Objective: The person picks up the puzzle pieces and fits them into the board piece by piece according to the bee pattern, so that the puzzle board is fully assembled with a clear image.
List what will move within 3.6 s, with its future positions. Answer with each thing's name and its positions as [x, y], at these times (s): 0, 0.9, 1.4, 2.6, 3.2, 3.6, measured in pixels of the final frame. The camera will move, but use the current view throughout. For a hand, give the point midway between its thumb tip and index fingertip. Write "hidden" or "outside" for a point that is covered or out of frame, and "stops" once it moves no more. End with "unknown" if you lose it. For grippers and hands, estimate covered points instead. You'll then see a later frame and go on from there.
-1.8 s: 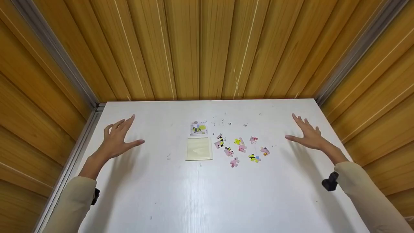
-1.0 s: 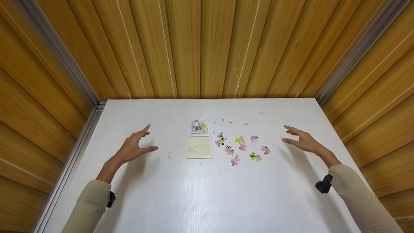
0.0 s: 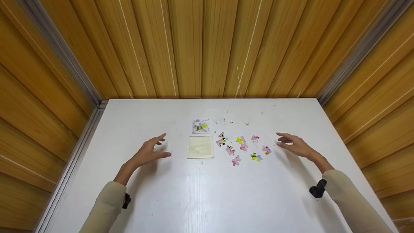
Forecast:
pink corner puzzle piece with a red patch: [256, 138] [256, 138] [256, 138] [254, 138] [253, 137] [247, 135]
left hand: [172, 145] [188, 150] [193, 149] stops
right hand: [281, 141] [269, 142] [263, 139] [260, 140] [258, 140] [252, 138]

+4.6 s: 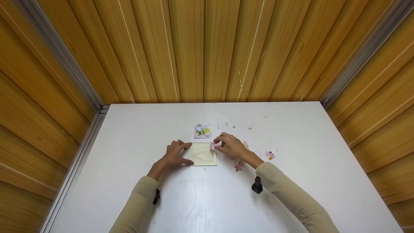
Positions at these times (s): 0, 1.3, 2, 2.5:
pink corner puzzle piece with a red patch: [213, 145] [195, 147] stops
right hand: [217, 147] [201, 148] stops

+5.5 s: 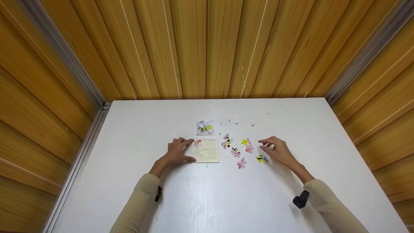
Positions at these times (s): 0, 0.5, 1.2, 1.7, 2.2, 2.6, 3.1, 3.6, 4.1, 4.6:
pink edge puzzle piece: [241, 163] [241, 163] [241, 165] [239, 161] [232, 152] [223, 145] [211, 141] [205, 142] stops
right hand: [264, 147] [247, 163] [246, 165] [246, 163] [238, 154] [229, 147] [216, 143] [211, 144] stops

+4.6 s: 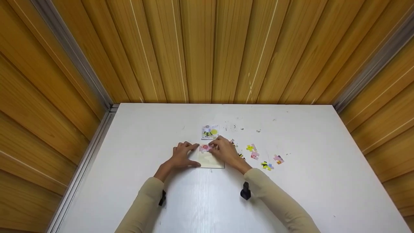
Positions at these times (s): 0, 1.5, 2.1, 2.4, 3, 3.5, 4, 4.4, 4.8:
right hand: [213, 150] [210, 150] [213, 150] [215, 150] [212, 150] [212, 150] [214, 150] [214, 146] [227, 143]

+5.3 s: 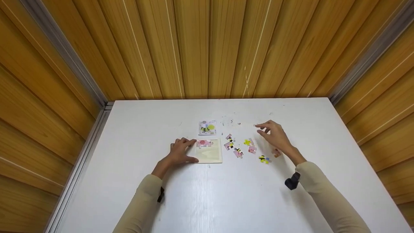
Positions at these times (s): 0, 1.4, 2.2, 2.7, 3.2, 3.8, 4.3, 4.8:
right hand: [260, 131] [276, 139] [281, 151] [281, 153] [280, 152] [268, 151] [259, 154] [259, 154]

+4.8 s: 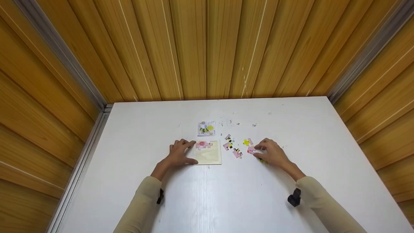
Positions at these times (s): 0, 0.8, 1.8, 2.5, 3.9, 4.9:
small pink puzzle piece with a rosy spot: [251, 150] [236, 149] [249, 154] stops
right hand: [258, 154] [243, 152] [255, 154] [255, 155] [256, 159] [252, 157]

